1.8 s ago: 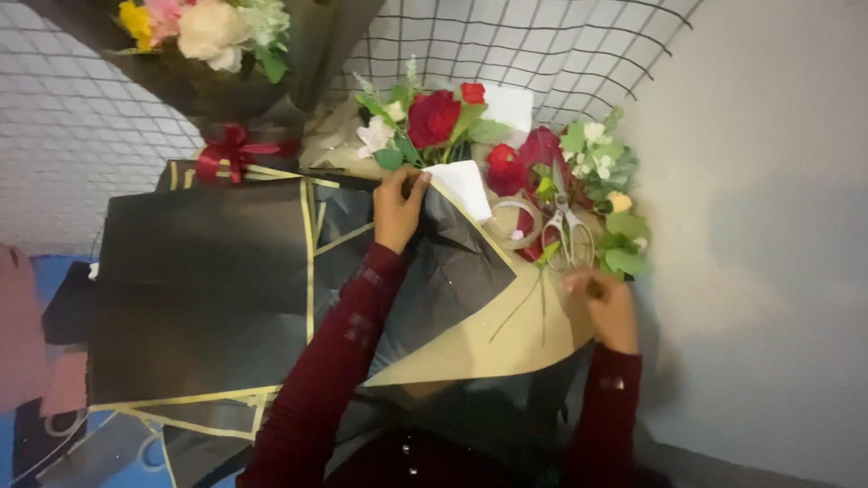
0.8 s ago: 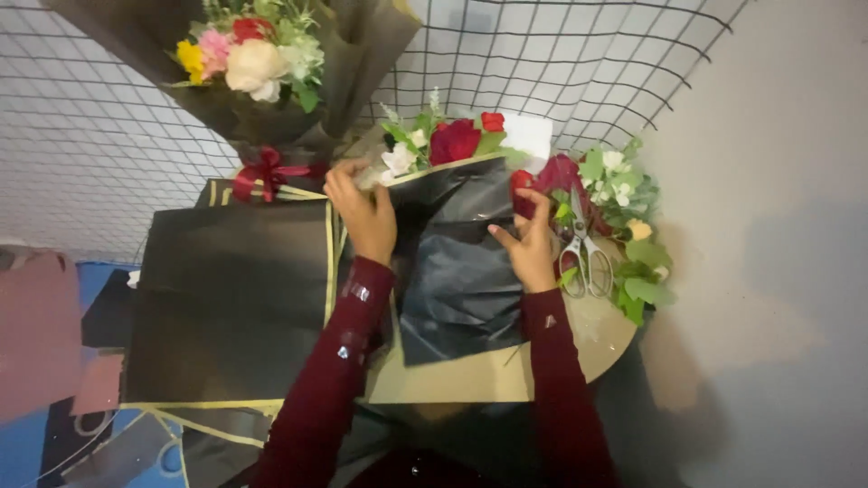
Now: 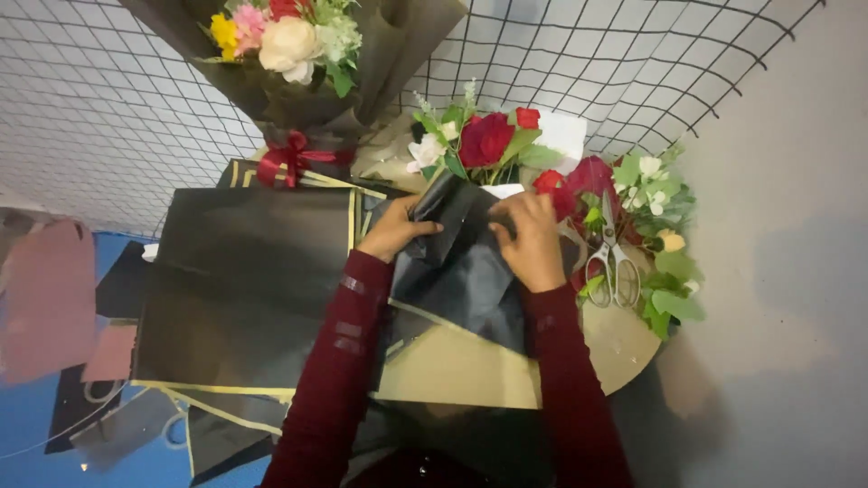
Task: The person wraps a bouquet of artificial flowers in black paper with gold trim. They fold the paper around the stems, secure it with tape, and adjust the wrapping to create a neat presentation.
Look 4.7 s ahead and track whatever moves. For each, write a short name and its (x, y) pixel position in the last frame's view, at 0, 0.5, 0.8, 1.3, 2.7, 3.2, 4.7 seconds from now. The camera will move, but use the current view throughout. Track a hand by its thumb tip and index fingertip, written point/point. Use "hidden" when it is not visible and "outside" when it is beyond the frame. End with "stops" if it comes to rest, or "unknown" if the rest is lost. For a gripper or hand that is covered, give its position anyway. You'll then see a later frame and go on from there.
black wrapping paper sheet with gold trim: (464, 264) (466, 258) (466, 260) (465, 258) (471, 266) (484, 264) (476, 374)
left hand: (445, 229)/(445, 210) (451, 232)/(455, 198) (451, 232)/(455, 195) (450, 230)/(453, 192) (450, 238)/(456, 197) (434, 226)/(435, 189) (424, 291)/(446, 285)
right hand: (492, 224)/(493, 213) (469, 221)/(471, 220) (475, 218)/(472, 221) (472, 223)/(476, 223) (522, 208)/(525, 209) (594, 221)/(598, 226) (558, 227)/(553, 234)

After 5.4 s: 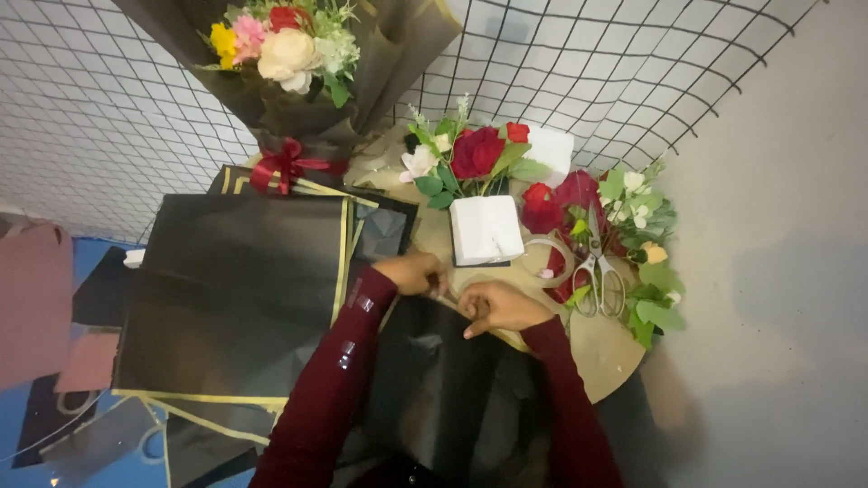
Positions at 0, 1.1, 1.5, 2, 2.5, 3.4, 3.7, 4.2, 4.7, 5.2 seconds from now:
black wrapping paper sheet with gold trim: (454, 380) (453, 240) (436, 225) (433, 229) (440, 239) (440, 282) (438, 281) (448, 279) (470, 282) (468, 276)
artificial flower bouquet in white foam block: (479, 179) (479, 179) (479, 179) (479, 179) (479, 179) (474, 179) (474, 175) (570, 171) stops
left hand: (432, 294)/(441, 296) (445, 208)/(431, 177) (406, 188)/(402, 181) (393, 187)/(385, 176) (399, 186)/(397, 177) (412, 230)/(397, 214) (409, 230)/(396, 217) (414, 225)/(403, 216) (437, 227)/(418, 195) (442, 247)/(446, 220)
right hand: (463, 338)/(461, 314) (444, 234)/(441, 210) (434, 280)/(423, 273) (443, 297)/(450, 286) (432, 299)/(493, 235) (483, 221)/(505, 215) (488, 215)/(506, 210) (568, 211)/(578, 212) (430, 282)/(429, 244) (446, 300)/(443, 262)

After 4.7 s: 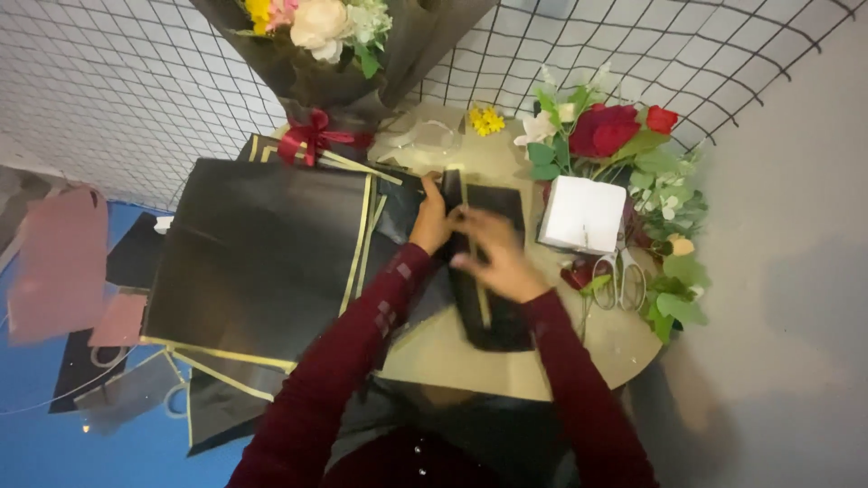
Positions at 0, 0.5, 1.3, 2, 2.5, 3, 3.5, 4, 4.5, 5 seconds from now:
left hand: (459, 208)/(441, 175) (462, 229)/(468, 202) (465, 249)/(450, 207) (468, 253)/(453, 207) (473, 257)/(460, 210) (468, 263)/(466, 211) (460, 252)/(464, 213) (475, 265)/(460, 212) stops
right hand: (449, 261)/(450, 223) (463, 280)/(462, 244) (473, 267)/(475, 243) (471, 308)/(495, 312) (470, 297)/(486, 273) (385, 264)/(379, 257) (389, 261)/(390, 258) (487, 240)/(486, 232) (476, 245)/(475, 237) (474, 245)/(473, 239)

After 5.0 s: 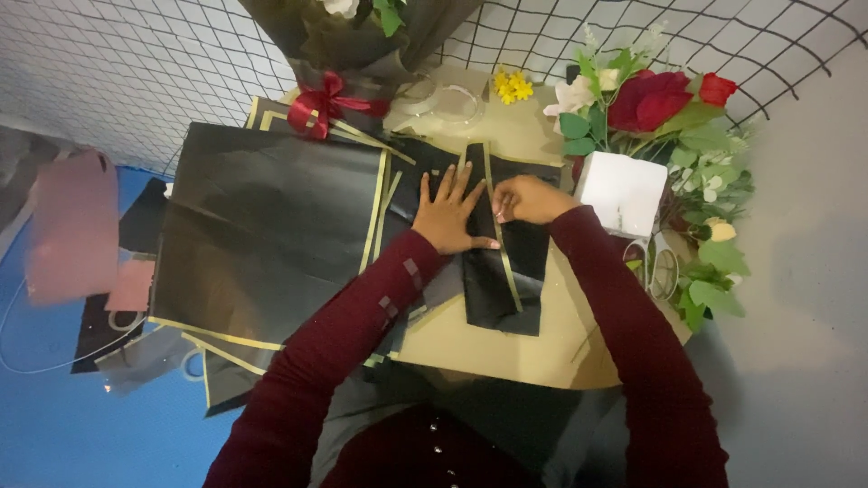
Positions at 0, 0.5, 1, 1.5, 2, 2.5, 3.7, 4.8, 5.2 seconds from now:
black wrapping paper sheet with gold trim: (507, 241) (507, 240) (505, 242) (505, 243) (506, 244) (505, 244) (505, 248) (487, 206) (444, 179)
artificial flower bouquet in white foam block: (637, 133) (637, 133) (637, 133) (637, 133) (637, 133) (637, 133) (637, 133) (644, 117) (532, 164)
left hand: (498, 246)/(484, 184) (498, 247)/(483, 183) (497, 249)/(483, 184) (498, 248)/(481, 183) (497, 249)/(480, 182) (499, 249)/(481, 183) (486, 202)/(475, 173) (473, 183)/(464, 167) (410, 144)/(440, 138)
right hand: (497, 221)/(496, 214) (499, 227)/(496, 185) (498, 212)/(507, 190) (497, 210)/(506, 194) (504, 227)/(510, 201) (502, 207)/(509, 199) (486, 246)/(499, 204) (636, 165)/(632, 170) (495, 232)/(507, 197)

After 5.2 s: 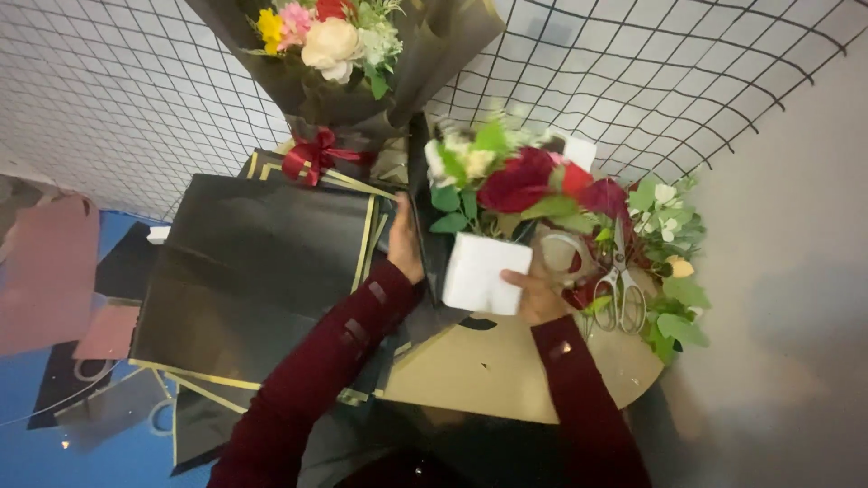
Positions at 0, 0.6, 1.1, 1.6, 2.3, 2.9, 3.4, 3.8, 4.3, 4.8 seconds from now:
black wrapping paper sheet with gold trim: (429, 224) (421, 199) (395, 234) (388, 172) (402, 140) (482, 98) (481, 102) (462, 245) (468, 245) (479, 242)
artificial flower bouquet in white foam block: (507, 210) (514, 206) (482, 225) (461, 238) (511, 235) (549, 200) (547, 202) (515, 223) stops
left hand: (398, 192)/(424, 187) (394, 189)/(442, 177) (339, 224)/(398, 200) (380, 218)/(441, 188) (390, 226)/(474, 217) (446, 200)/(466, 196) (505, 257)/(475, 201) (495, 245)/(464, 242) (490, 256)/(473, 265) (497, 260)/(473, 241)
right hand: (476, 271)/(487, 240) (500, 291)/(505, 243) (486, 299)/(500, 235) (471, 307)/(477, 248) (496, 295)/(510, 249) (527, 272)/(565, 230) (512, 273)/(534, 240) (511, 260)/(519, 256) (505, 261)/(521, 262) (505, 268)/(517, 255)

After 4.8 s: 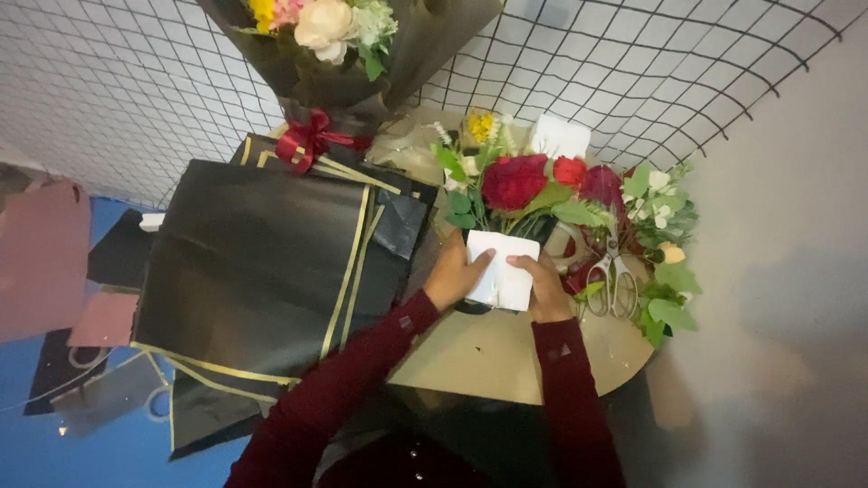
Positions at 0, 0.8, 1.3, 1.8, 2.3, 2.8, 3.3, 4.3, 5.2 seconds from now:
black wrapping paper sheet with gold trim: (472, 230) (495, 65) (493, 67) (496, 63) (477, 67) (446, 119) (455, 106) (451, 163) (451, 169)
artificial flower bouquet in white foam block: (511, 207) (544, 178) (539, 174) (538, 175) (536, 181) (512, 186) (508, 177) (507, 169) (505, 166)
left hand: (491, 248)/(466, 229) (483, 237)/(467, 197) (489, 230)/(472, 196) (484, 233)/(472, 199) (463, 213)/(461, 190) (471, 222)/(476, 229) (478, 223)/(485, 234) (468, 224)/(472, 235) (472, 213)/(480, 230)
right hand: (498, 256)/(510, 243) (502, 239)/(520, 215) (499, 246)/(518, 222) (500, 242)/(516, 220) (512, 255)/(523, 233) (501, 256)/(506, 243) (497, 254)/(508, 214) (407, 286)/(388, 280) (428, 306)/(426, 307)

